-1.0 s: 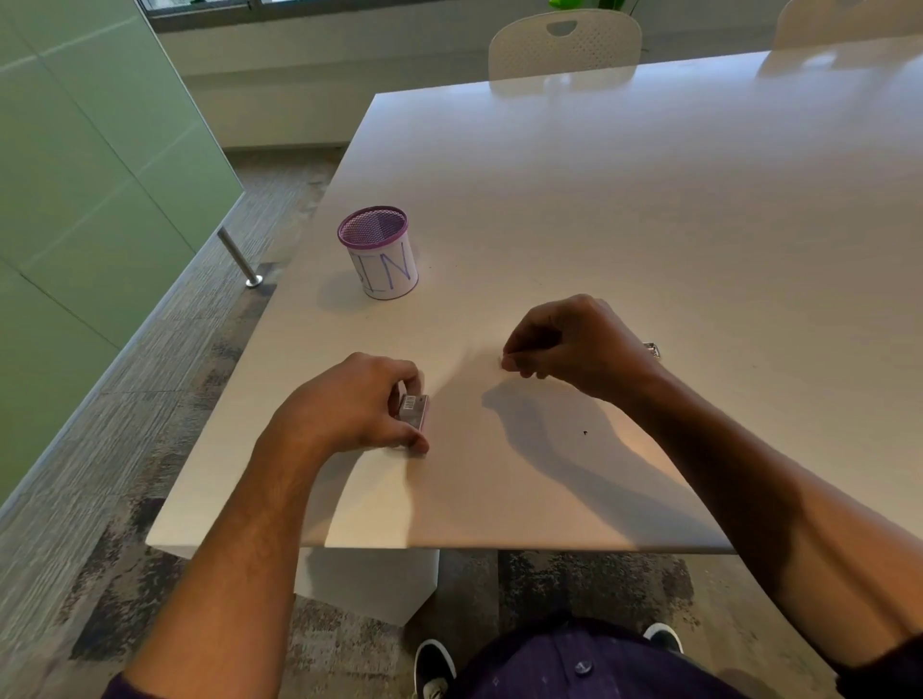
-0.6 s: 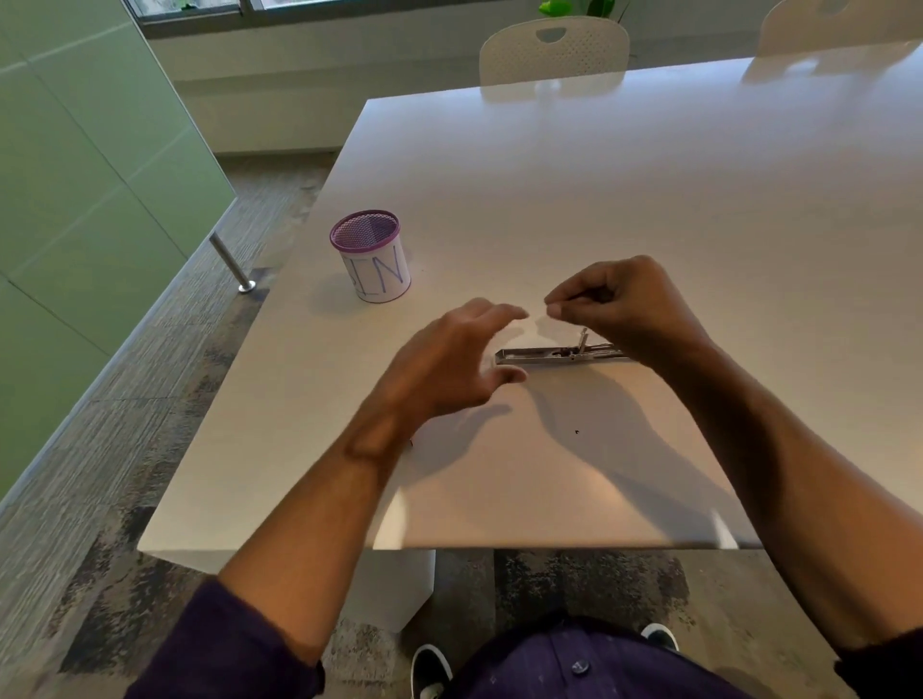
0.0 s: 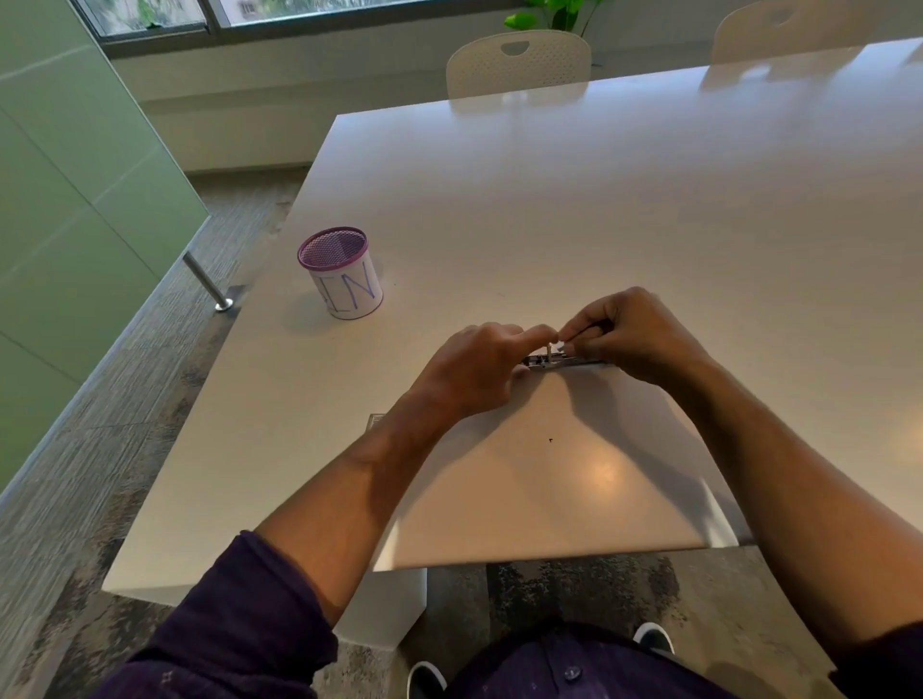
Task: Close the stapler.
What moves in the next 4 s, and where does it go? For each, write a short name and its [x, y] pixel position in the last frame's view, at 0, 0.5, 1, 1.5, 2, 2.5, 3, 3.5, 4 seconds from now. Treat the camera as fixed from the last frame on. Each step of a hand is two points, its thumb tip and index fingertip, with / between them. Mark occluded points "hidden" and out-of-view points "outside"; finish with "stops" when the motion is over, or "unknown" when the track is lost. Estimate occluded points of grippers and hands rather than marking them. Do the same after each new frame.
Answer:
small metal stapler: [549, 359] [543, 362] [537, 360] [539, 361] [535, 360] [535, 362] [555, 360] [535, 343] [536, 328]
left hand: [520, 365]/[548, 333] [517, 367]/[530, 338] [516, 367]/[531, 338] [515, 365]/[535, 334] [514, 364]/[537, 331] [513, 364]/[538, 331] [519, 368]/[554, 335] [526, 333]/[510, 290] [562, 344]/[547, 309]
right hand: [570, 348]/[564, 342] [571, 353]/[561, 343] [565, 357]/[550, 347] [572, 352]/[555, 341] [565, 361]/[550, 348] [562, 367]/[546, 360] [601, 375]/[591, 332] [582, 361]/[575, 352] [543, 315]/[549, 307]

